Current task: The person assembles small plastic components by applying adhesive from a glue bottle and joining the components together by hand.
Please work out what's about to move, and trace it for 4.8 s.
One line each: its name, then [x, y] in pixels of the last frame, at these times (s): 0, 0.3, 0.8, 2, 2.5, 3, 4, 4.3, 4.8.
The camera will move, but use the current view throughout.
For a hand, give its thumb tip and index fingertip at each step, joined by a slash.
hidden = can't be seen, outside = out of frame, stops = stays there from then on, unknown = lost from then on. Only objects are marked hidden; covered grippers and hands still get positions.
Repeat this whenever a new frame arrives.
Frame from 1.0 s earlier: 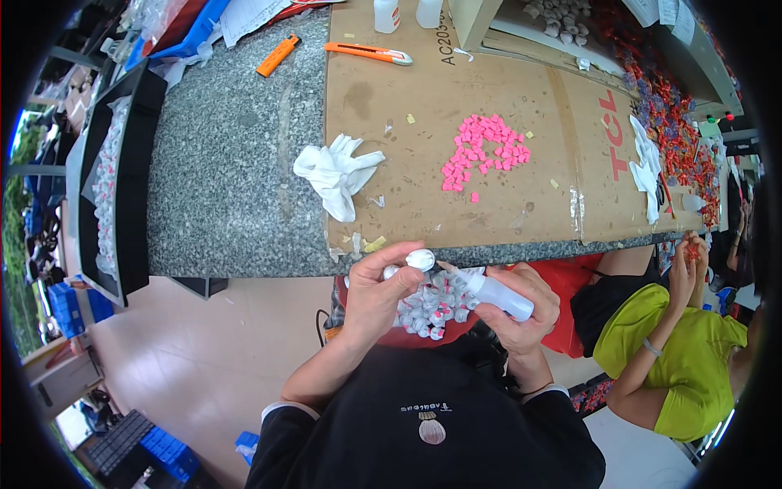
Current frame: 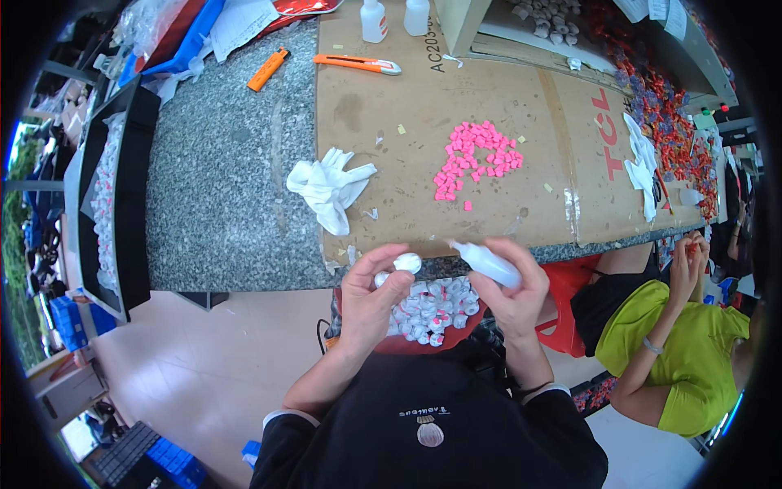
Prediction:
translucent glue bottle: [489, 264] [442, 222] [440, 224] [440, 224] [440, 224] [458, 231] [485, 310] [489, 309] [481, 253]
small white plastic component: [408, 263] [408, 269] [412, 270] [437, 274] [436, 303] hidden hidden hidden hidden
small white plastic component: [381, 280] [382, 284] [385, 285] [410, 290] [404, 297] [398, 304] [415, 278] stops
tiny pink plastic piece: [468, 205] hidden hidden [446, 281] [445, 307] hidden hidden hidden hidden
left hand: [411, 275]/[405, 247] [410, 279]/[407, 254] [416, 282]/[410, 255] [439, 291]/[440, 257] [434, 316]/[439, 289] [415, 320]/[421, 290] [406, 286]/[410, 261] [404, 284]/[406, 259] [405, 289]/[402, 264]
right hand: [470, 281]/[486, 247] [441, 239]/[449, 211] [479, 218]/[480, 208] [454, 284]/[455, 273] [457, 306]/[460, 297] [453, 243]/[464, 213] [466, 320]/[478, 287] [467, 318]/[480, 285] [465, 265]/[473, 235]

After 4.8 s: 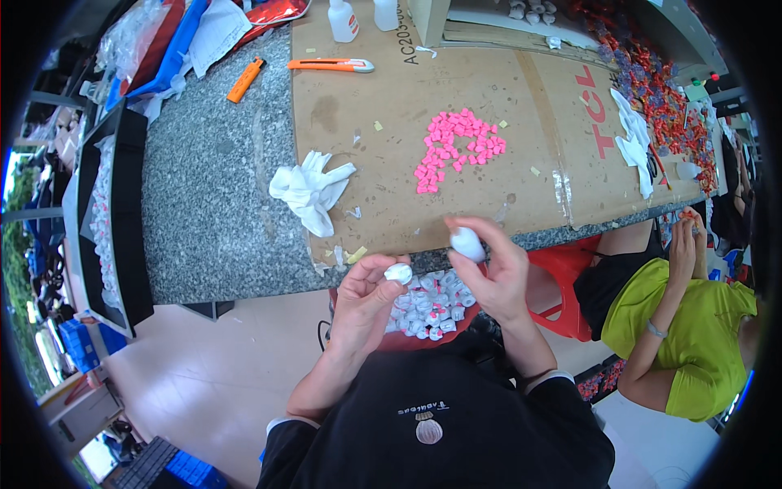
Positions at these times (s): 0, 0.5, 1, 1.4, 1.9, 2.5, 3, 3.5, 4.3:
translucent glue bottle: [467, 243] [419, 216] [419, 216] [419, 216] [419, 216] [419, 216] [488, 207] [529, 187] [516, 199]
small white plastic component: [398, 274] [397, 275] [405, 272] [419, 274] [422, 274] hidden hidden hidden hidden
tiny pink plastic piece: hidden hidden [458, 188] [428, 279] [428, 282] hidden hidden hidden hidden
left hand: [393, 286]/[389, 261] [392, 283]/[389, 260] [404, 284]/[397, 259] [419, 289]/[412, 262] [423, 291]/[420, 260] [422, 318]/[420, 295] [423, 334]/[422, 308] [521, 164]/[530, 138] [504, 8]/outside
right hand: [452, 257]/[457, 226] [470, 182]/[469, 169] [469, 193]/[470, 188] [439, 276]/[446, 258] [440, 283]/[441, 272] [447, 293]/[450, 280] [474, 216]/[488, 193] [517, 191]/[532, 177] [507, 203]/[523, 188]

